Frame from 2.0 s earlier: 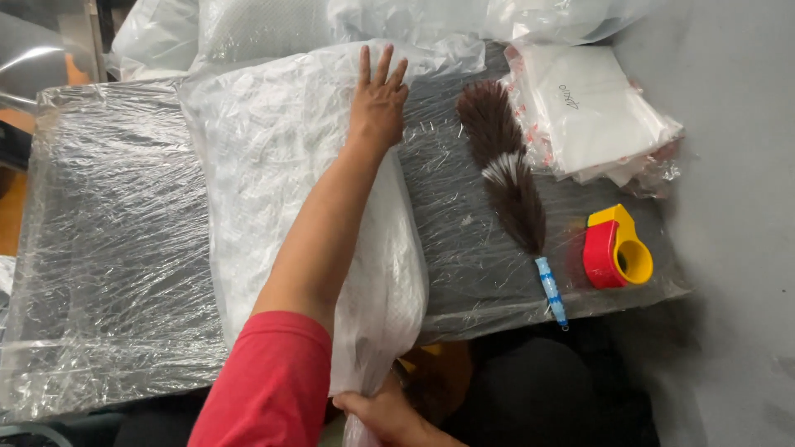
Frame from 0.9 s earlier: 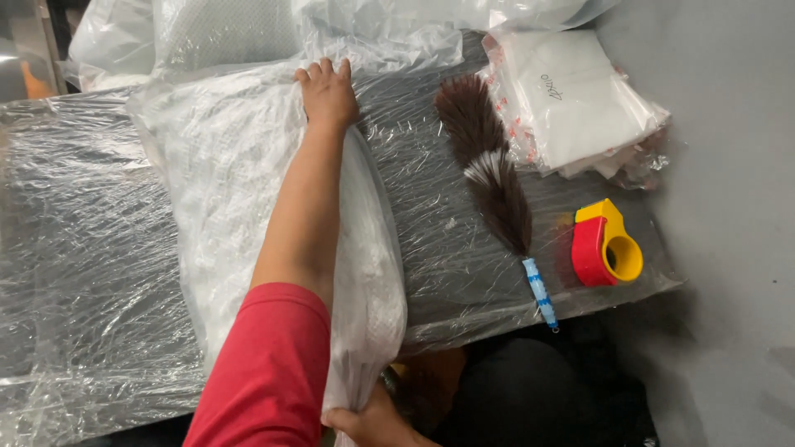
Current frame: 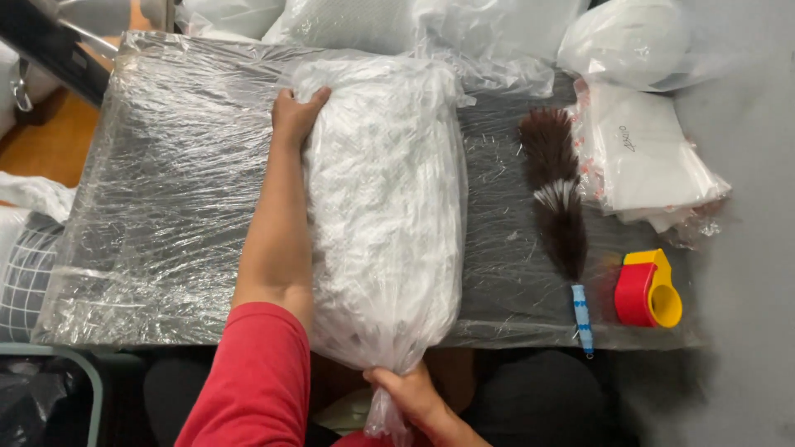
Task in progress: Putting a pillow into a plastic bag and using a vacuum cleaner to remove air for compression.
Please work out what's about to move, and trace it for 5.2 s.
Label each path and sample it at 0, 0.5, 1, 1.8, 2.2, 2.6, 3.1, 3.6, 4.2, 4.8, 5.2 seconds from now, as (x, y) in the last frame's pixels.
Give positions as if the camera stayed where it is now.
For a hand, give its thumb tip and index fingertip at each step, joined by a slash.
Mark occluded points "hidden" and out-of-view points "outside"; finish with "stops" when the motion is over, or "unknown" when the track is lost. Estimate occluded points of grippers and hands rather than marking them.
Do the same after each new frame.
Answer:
white pillow in clear plastic bag: (383, 205) (381, 207) (382, 210) (383, 213) (390, 217) (386, 209) (389, 207) (381, 204) (387, 199) (377, 216) (377, 227)
left hand: (328, 94)/(294, 95) (336, 134)/(304, 132) (344, 212)/(295, 188) (502, 250)/(467, 234) (363, 103)/(321, 82) (357, 73)/(308, 72) (352, 73)/(306, 73) (452, 130)/(445, 119) (426, 248)/(378, 185) (420, 292)/(377, 228) (420, 292)/(378, 229)
right hand: (374, 376)/(373, 361) (376, 378)/(371, 358) (375, 377)/(370, 357) (386, 379)/(378, 359) (402, 377)/(396, 363) (390, 377)/(389, 358) (389, 373)/(386, 356) (383, 376)/(386, 356) (387, 376)/(384, 363) (381, 377)/(391, 374) (382, 385)/(393, 383)

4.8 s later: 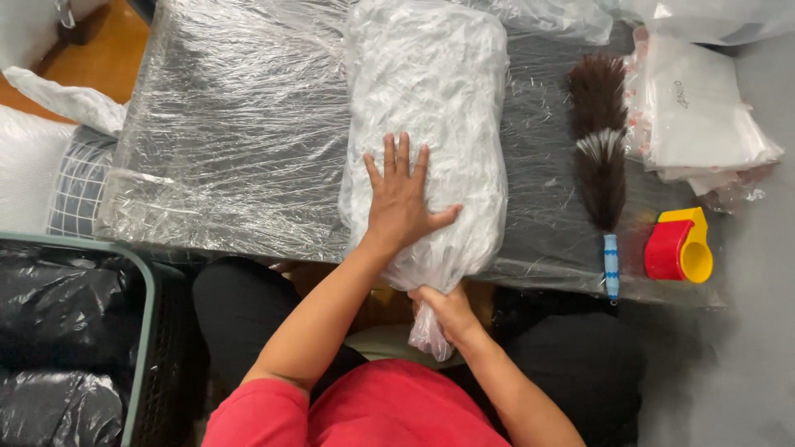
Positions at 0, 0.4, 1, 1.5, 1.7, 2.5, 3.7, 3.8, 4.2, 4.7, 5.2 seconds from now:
right hand: (413, 289)/(422, 288) (415, 295)/(425, 295) (418, 303)/(427, 304) (418, 302)/(424, 303) (417, 302)/(425, 302) (415, 302)/(420, 301) stops

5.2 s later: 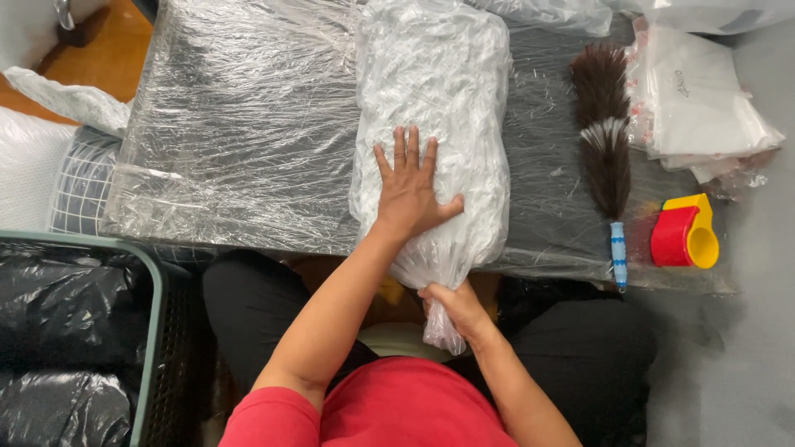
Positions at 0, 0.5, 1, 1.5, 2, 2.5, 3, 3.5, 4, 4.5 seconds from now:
left hand: (460, 201)/(430, 141) (487, 156)/(444, 101) (467, 43)/(430, 4) (466, 39)/(429, 8) (491, 112)/(461, 56) (491, 193)/(458, 133) (484, 190)/(453, 129) (484, 193)/(453, 133) (483, 193)/(453, 138) (482, 182)/(444, 129)

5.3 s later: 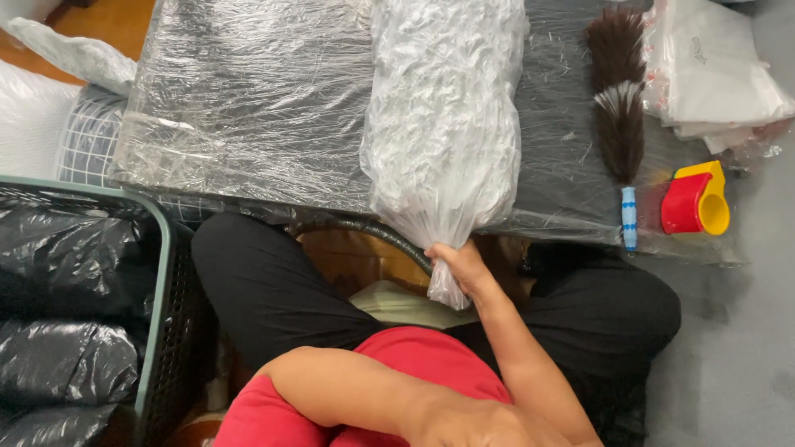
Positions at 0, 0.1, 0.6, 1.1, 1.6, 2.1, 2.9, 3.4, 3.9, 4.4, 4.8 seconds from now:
left hand: outside outside (495, 287)/(511, 244) (403, 199)/(380, 158) stops

